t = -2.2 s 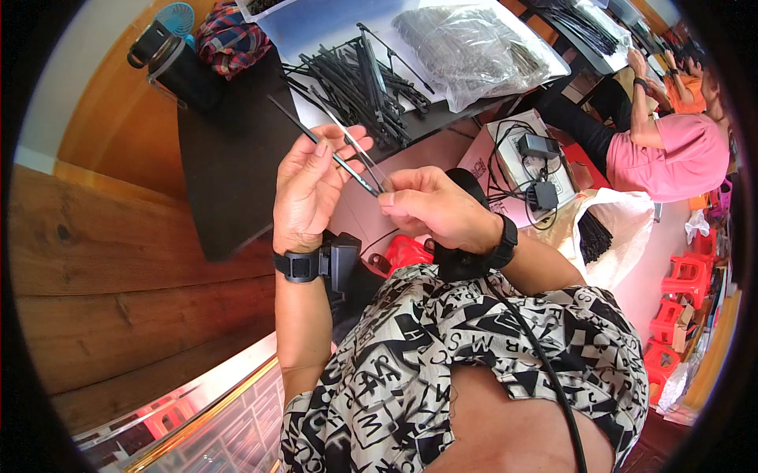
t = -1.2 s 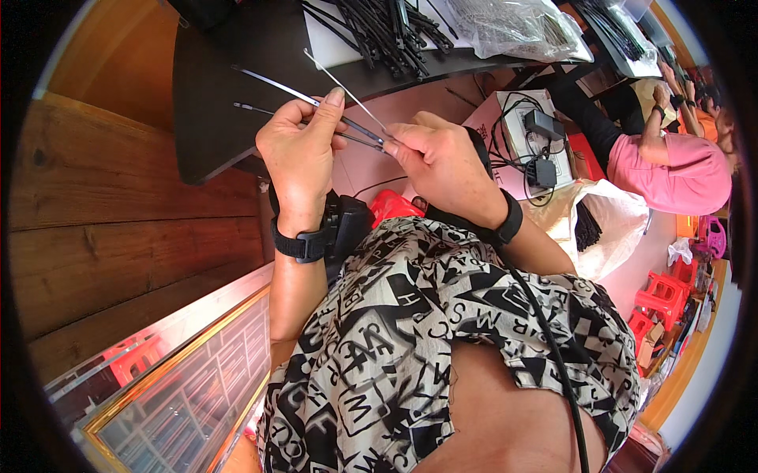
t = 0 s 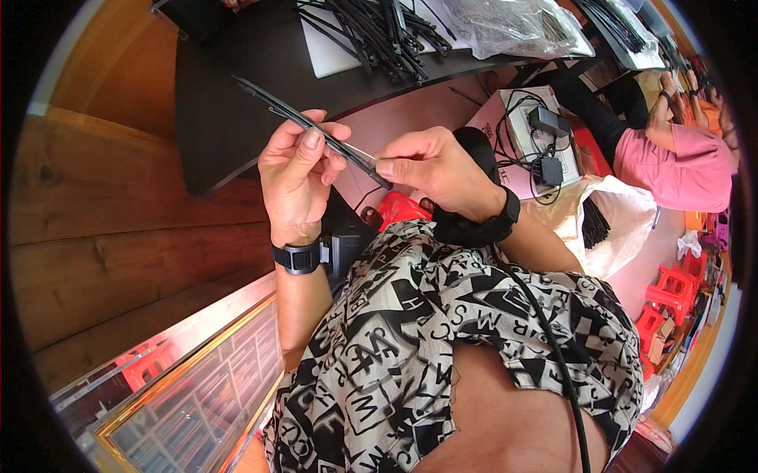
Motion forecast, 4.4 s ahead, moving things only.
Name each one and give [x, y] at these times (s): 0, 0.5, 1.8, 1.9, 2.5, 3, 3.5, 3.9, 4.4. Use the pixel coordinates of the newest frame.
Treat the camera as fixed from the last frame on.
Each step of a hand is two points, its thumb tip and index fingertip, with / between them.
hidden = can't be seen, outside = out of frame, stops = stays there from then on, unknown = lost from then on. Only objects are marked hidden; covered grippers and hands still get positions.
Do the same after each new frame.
black hinged umbrella rib: [320, 132] [319, 137] [330, 143] [329, 144] [327, 145] [321, 146] [318, 148] [334, 150] [335, 146]
thin silver hooked wire: [332, 138] [311, 118] [392, 103] [391, 103] [390, 103] [385, 107] [389, 105] [335, 117] [318, 120]
left hand: [308, 133]/[319, 113] [309, 135]/[311, 133] [314, 121]/[314, 116] [311, 121]/[311, 116] [306, 123]/[307, 113] [310, 128]/[306, 119] [301, 128]/[300, 120] [344, 129]/[344, 115] [334, 131]/[336, 127]
right hand: [380, 173]/[375, 180] [373, 159]/[362, 155] [388, 126]/[394, 131] [388, 130]/[386, 130] [383, 125]/[386, 132] [380, 134]/[383, 142] [381, 128]/[382, 135] [359, 161]/[364, 169] [368, 173]/[361, 174]

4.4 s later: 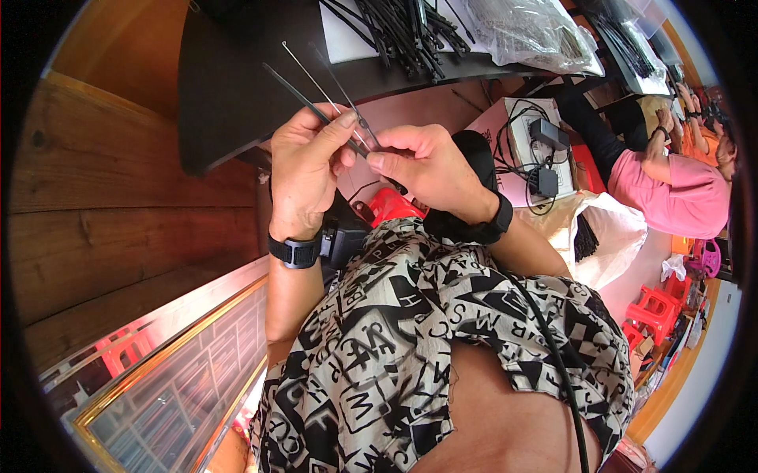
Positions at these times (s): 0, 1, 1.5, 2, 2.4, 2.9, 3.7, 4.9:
black hinged umbrella rib: [346, 132] [344, 146] [361, 147] [364, 149] [366, 150] [381, 130] hidden hidden
thin silver hooked wire: [332, 104] [343, 103] [400, 101] [401, 113] [406, 109] [402, 79] hidden hidden
left hand: [347, 116]/[349, 113] [363, 141]/[367, 141] [379, 153]/[382, 154] [376, 154]/[381, 158] [381, 157]/[384, 159] [394, 160]/[396, 149] [247, 39]/[238, 47] [362, 35]/[350, 52]
right hand: [376, 163]/[368, 163] [396, 127]/[396, 115] [388, 106]/[389, 111] [395, 115]/[395, 117] [398, 120]/[400, 118] [399, 108]/[401, 56] [570, 58]/[565, 58] [568, 71]/[566, 67]

